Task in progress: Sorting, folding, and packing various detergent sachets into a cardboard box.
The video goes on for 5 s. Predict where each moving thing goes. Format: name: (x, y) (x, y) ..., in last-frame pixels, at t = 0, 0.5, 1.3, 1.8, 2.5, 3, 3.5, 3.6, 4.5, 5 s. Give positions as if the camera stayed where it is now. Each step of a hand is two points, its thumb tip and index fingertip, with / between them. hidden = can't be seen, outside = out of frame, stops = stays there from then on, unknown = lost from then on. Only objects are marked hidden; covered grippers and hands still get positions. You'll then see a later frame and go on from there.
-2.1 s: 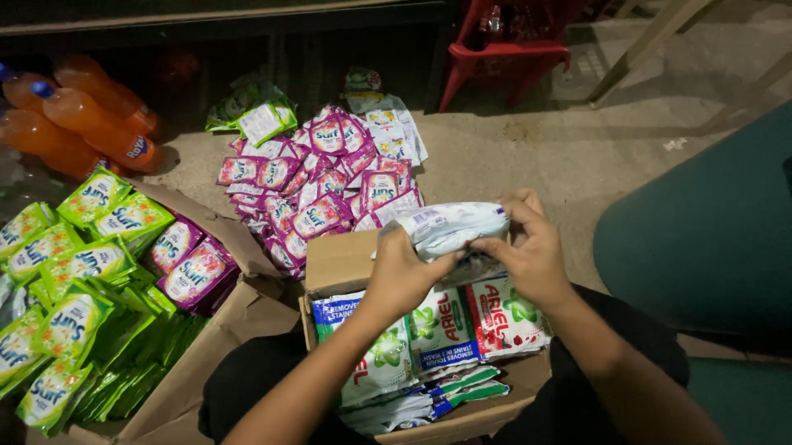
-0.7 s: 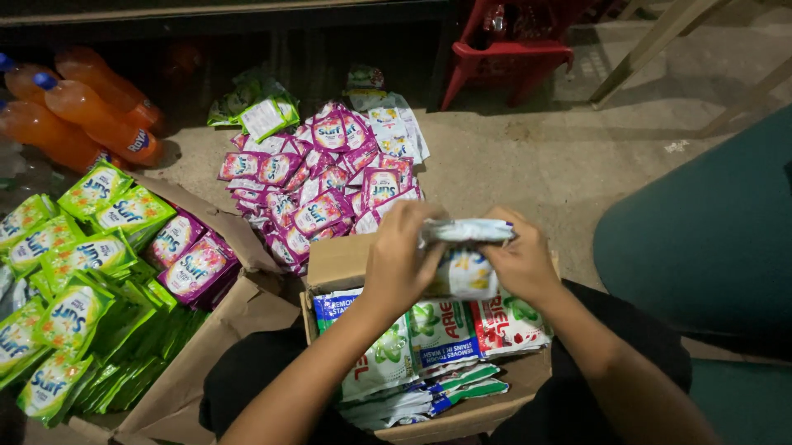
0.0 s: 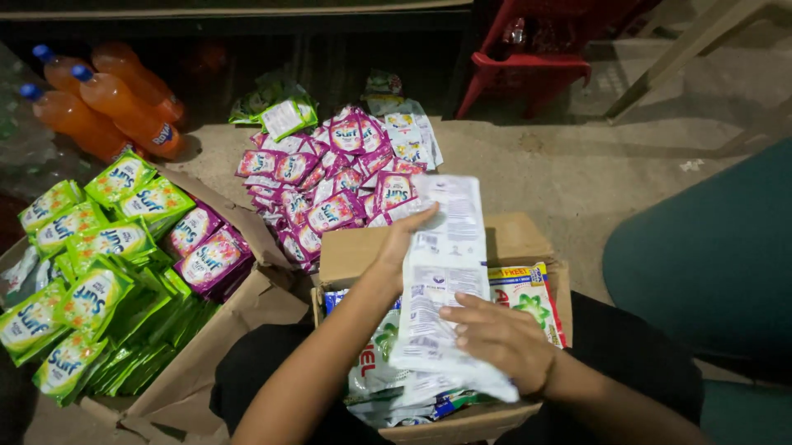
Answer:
folded strip of white Surf sachets: (445, 290) (498, 279) (471, 247) (449, 215) (489, 245) (492, 241) (487, 252) (502, 225) (391, 307) (290, 278)
left hand: (435, 205)/(464, 216) (458, 227)/(469, 215) (451, 231)/(475, 236) (430, 227)/(417, 205) (424, 221)/(464, 223) (457, 227)/(448, 217) (415, 223)/(457, 249) (390, 218)/(445, 234) (414, 290)/(414, 273) (295, 266)/(277, 250)
right hand: (462, 357)/(461, 342) (522, 265)/(520, 259) (517, 204)/(496, 189) (478, 222)/(453, 214) (511, 228)/(483, 226) (508, 225)/(486, 227) (507, 245)/(518, 222) (525, 234)/(516, 215) (429, 302)/(421, 283) (369, 263)/(363, 240)

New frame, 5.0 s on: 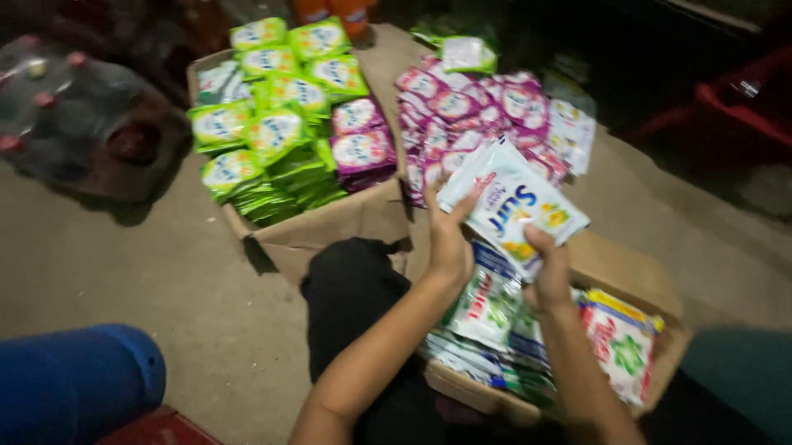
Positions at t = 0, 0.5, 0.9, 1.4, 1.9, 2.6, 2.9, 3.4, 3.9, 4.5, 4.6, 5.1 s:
folded strip of white Surf sachets: (512, 204) (484, 156) (463, 108) (359, 165) (463, 167) (320, 49) (222, 70) (236, 98) (226, 94) stops
white and green Ariel sachet: (219, 83) (219, 83) (219, 83) (219, 83) (206, 83) (177, 57) (37, 5) (124, 39) (113, 41) (473, 273) (545, 312) (568, 392)
left hand: (478, 195)/(459, 173) (427, 172)/(410, 160) (430, 170)/(419, 153) (309, 178)/(332, 149) (204, 104)/(194, 96) (157, 48)/(144, 50) (61, 19)/(62, 32) (136, 34)/(126, 38) (108, 49)/(100, 49) (474, 283)/(465, 279) (540, 310)/(531, 303) (543, 319)/(544, 325)
right hand: (531, 229)/(527, 206) (501, 150)/(491, 141) (464, 102)/(462, 85) (360, 156)/(370, 134) (465, 159)/(479, 145) (307, 28)/(309, 10) (227, 41)/(220, 57) (235, 90)/(250, 68) (268, 92)/(259, 73) (554, 368)/(558, 358) (561, 367)/(548, 351) (596, 406)/(578, 383)

